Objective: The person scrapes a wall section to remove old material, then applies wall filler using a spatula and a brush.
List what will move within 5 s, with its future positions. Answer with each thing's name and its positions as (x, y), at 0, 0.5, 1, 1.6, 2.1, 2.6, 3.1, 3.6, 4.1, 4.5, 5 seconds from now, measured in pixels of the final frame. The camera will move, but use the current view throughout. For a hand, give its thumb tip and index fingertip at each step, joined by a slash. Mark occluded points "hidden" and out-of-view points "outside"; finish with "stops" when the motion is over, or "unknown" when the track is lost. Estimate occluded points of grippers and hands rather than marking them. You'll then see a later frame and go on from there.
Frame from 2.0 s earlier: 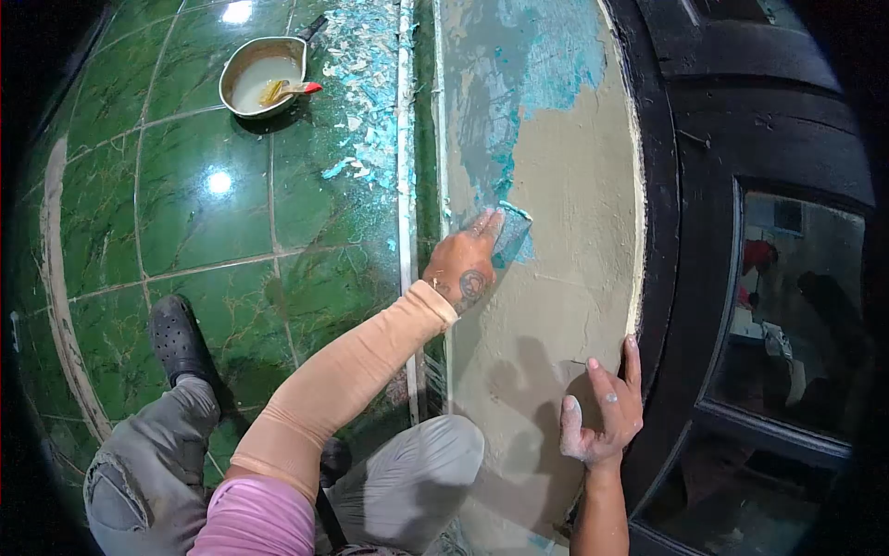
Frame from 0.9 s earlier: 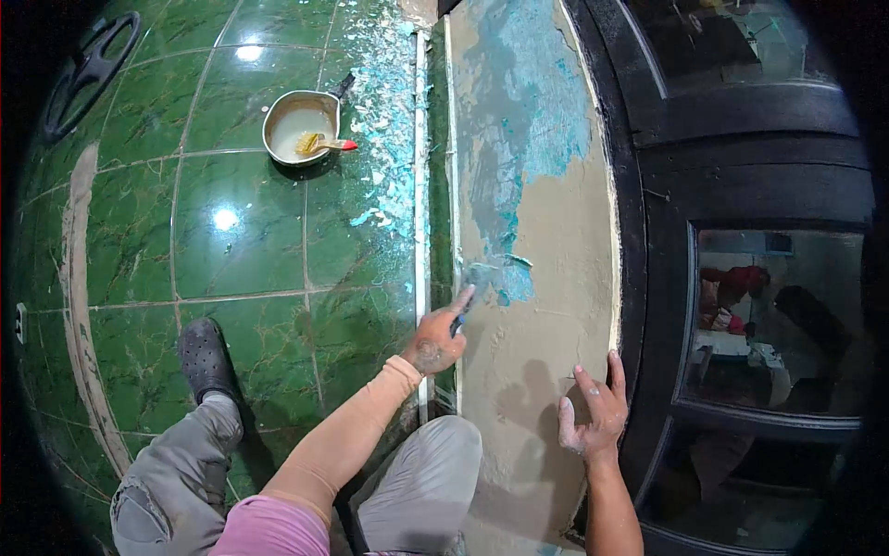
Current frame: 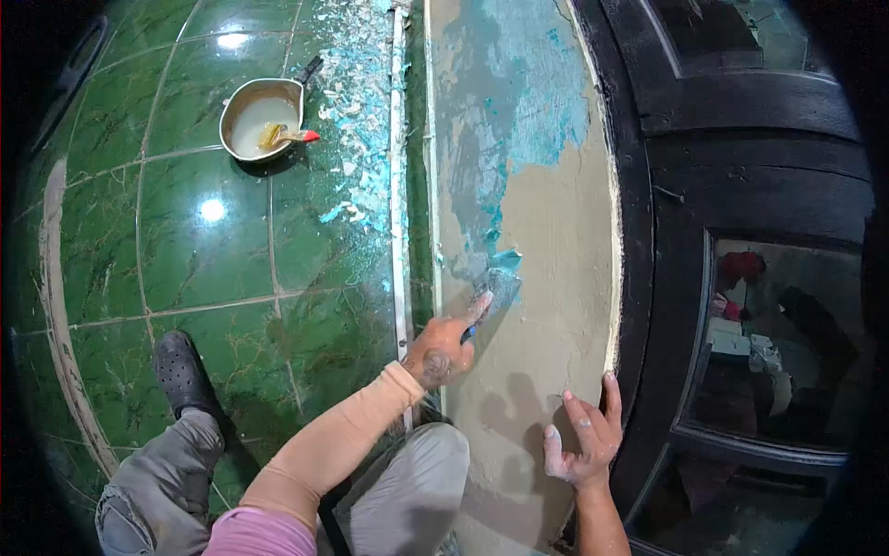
metal putty knife with blue handle: (488, 304) (487, 276) (492, 271) (488, 274) (494, 269) (497, 273) (499, 230) (490, 302) (448, 347) (253, 153) (214, 122)
paintbrush with red-tipped handle: (283, 135) (283, 135) (283, 135) (283, 135) (283, 135) (283, 135) (283, 135) (283, 135) (283, 135) (283, 135) (266, 123)
left hand: (469, 325)/(492, 276) (457, 315)/(482, 267) (466, 311)/(488, 266) (463, 307)/(487, 263) (466, 299)/(494, 248) (480, 300)/(496, 259) (473, 276)/(497, 228) (475, 340)/(486, 290) (446, 402)/(444, 321) (227, 203)/(245, 164) (204, 167)/(212, 125)
right hand: (558, 423)/(570, 391) (552, 427)/(563, 397) (555, 427)/(564, 396) (555, 426)/(566, 396) (556, 427)/(565, 397) (557, 428)/(566, 399) (556, 430)/(565, 401) (562, 432)/(571, 404) (590, 441)/(608, 421) (571, 425)/(591, 408) (294, 110)/(309, 109)

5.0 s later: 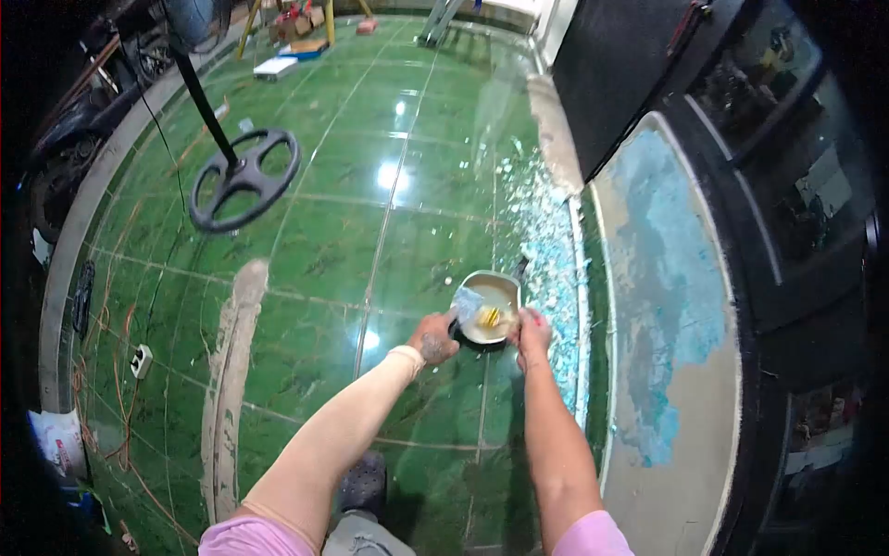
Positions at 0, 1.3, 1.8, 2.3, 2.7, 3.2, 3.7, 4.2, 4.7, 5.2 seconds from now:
metal putty knife with blue handle: (461, 310) (469, 291) (481, 310) (485, 331) (459, 391) (423, 396) (428, 401) (391, 405) (341, 446) (335, 540)
paintbrush with red-tipped handle: (501, 318) (476, 278) (509, 286) (705, 386) (718, 428) (682, 425) (701, 494) (561, 345) (498, 366) (538, 502)
cream saucepan with black handle: (488, 306) (488, 306) (488, 306) (488, 306) (488, 306) (488, 306) (488, 306) (488, 306) (492, 333) (509, 469)
left hand: (453, 345)/(456, 310) (465, 322)/(464, 311) (466, 316)/(469, 303) (463, 345)/(469, 326) (431, 409)/(441, 386) (395, 418)/(402, 396) (402, 421)/(409, 404) (368, 431)/(371, 415) (326, 470)/(328, 456) outside/(309, 540)
right hand: (521, 310)/(528, 307) (487, 313)/(489, 310) (507, 311)/(508, 306) (727, 410)/(726, 401) (737, 407)/(740, 409) (693, 421)/(694, 417) (722, 503)/(721, 496) (587, 333)/(589, 335) (502, 356)/(506, 355) (536, 487)/(537, 485)

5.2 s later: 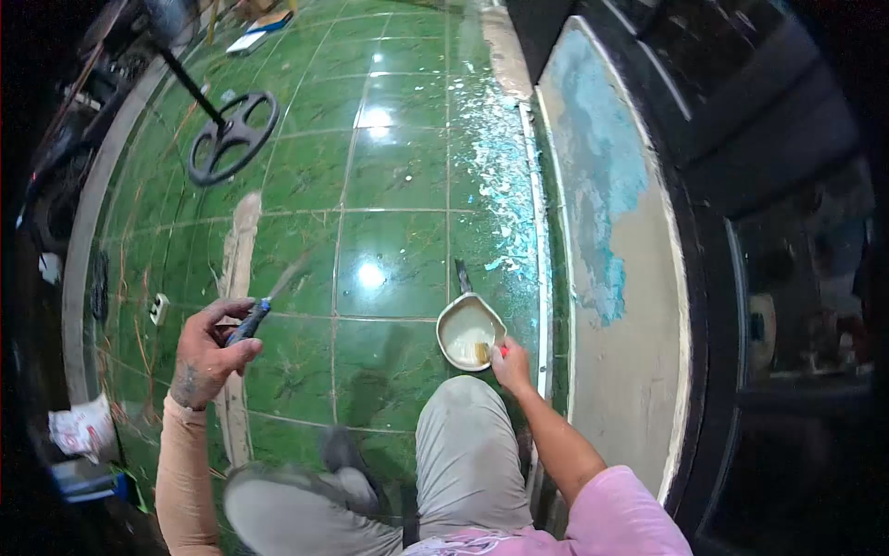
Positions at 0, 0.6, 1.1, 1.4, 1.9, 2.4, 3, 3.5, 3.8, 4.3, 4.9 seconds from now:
metal putty knife with blue handle: (269, 299) (450, 363) (485, 383) (478, 379) (465, 373) (479, 384) (487, 382) (467, 367) (479, 379) (495, 386) (488, 381)
paintbrush with red-tipped handle: (490, 352) (566, 407) (636, 464) (601, 470) (566, 428) (592, 363) (627, 546) (604, 541) (628, 529) (580, 452) (618, 456)
cream saucepan with black handle: (471, 332) (485, 377) stops
left hand: (256, 343)/(254, 307) (439, 382)/(443, 364) (474, 398)/(477, 382) (467, 396)/(466, 381) (454, 389)/(456, 373) (467, 401)/(466, 389) (478, 396)/(478, 386) (462, 380)/(463, 369) (467, 389)/(468, 380) (484, 401)/(485, 388) (480, 396)/(481, 383)
right hand: (495, 346)/(498, 346) (578, 410)/(579, 409) (633, 463)/(639, 461) (596, 476)/(599, 470) (566, 433)/(567, 433) (588, 381)/(587, 377) outside (609, 546)/(611, 547) (617, 555)/(625, 548) (578, 467)/(582, 464) (605, 484)/(611, 480)

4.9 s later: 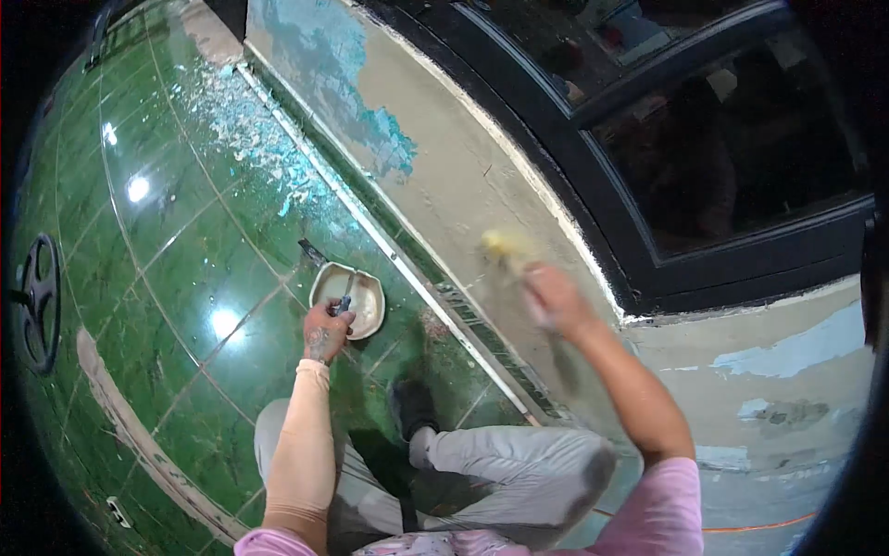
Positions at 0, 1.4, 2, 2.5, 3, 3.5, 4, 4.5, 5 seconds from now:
metal putty knife with blue handle: (346, 296) (317, 303) (321, 296) (395, 238) (436, 208) (442, 205) (414, 158) (448, 222) (441, 238)
paintbrush with red-tipped handle: (513, 259) (440, 263) (360, 312) stops
left hand: (351, 314)/(343, 304) (325, 325)/(314, 314) (335, 320)/(319, 297) (403, 282)/(393, 243) (446, 255)/(435, 216) (449, 249)/(441, 209) (441, 199)/(421, 175) (464, 262)/(449, 229) (452, 276)/(437, 243)
right hand: (524, 287)/(525, 279) (438, 263)/(441, 261) (364, 314)/(369, 305) (513, 205)/(490, 168) (496, 198)/(469, 161) (497, 198)/(471, 159) (497, 199)/(475, 159) stops

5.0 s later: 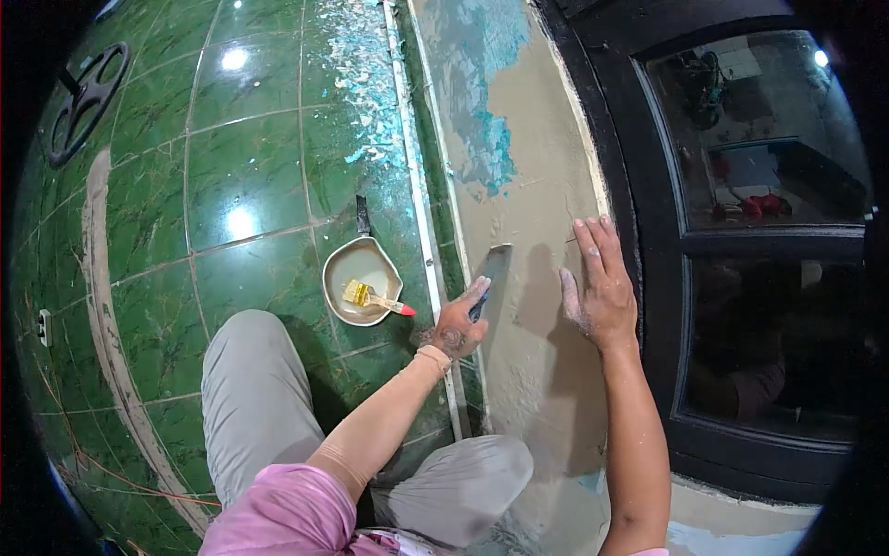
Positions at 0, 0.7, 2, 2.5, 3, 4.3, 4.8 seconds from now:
metal putty knife with blue handle: (489, 277) (481, 244) (477, 266) (469, 249) (476, 248) (483, 261) (492, 202)
left hand: (479, 319)/(483, 279) (472, 287)/(479, 249) (463, 302)/(474, 267) (465, 290)/(469, 251) (463, 289)/(474, 249) (459, 300)/(481, 259) (470, 237)/(490, 198)

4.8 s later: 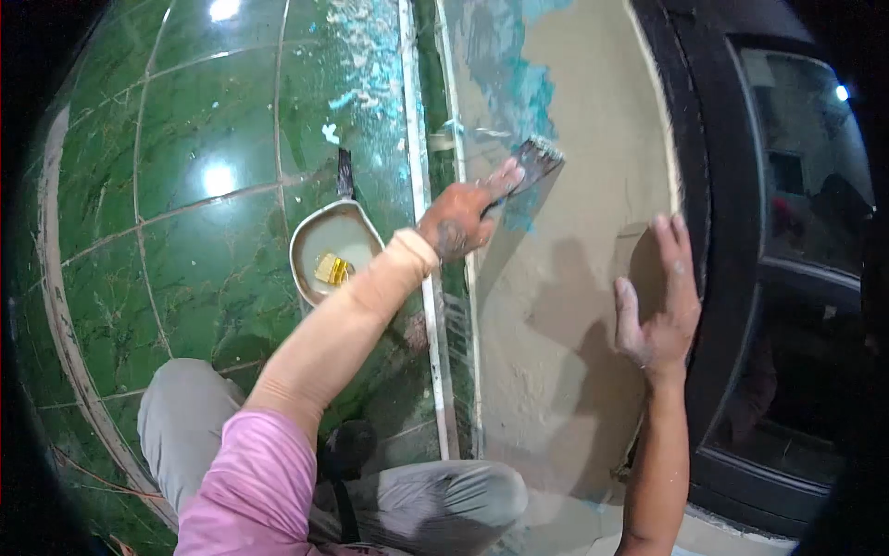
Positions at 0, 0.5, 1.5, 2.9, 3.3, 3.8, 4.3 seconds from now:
metal putty knife with blue handle: (524, 171) (503, 222) (516, 292) (479, 201) (484, 227) (505, 253) (493, 171)
left hand: (488, 213)/(523, 165) (475, 275)/(498, 223) (509, 321)/(515, 283) (479, 221)/(487, 209) (488, 250)/(496, 215) (509, 269)/(517, 244) (492, 190)/(498, 180)

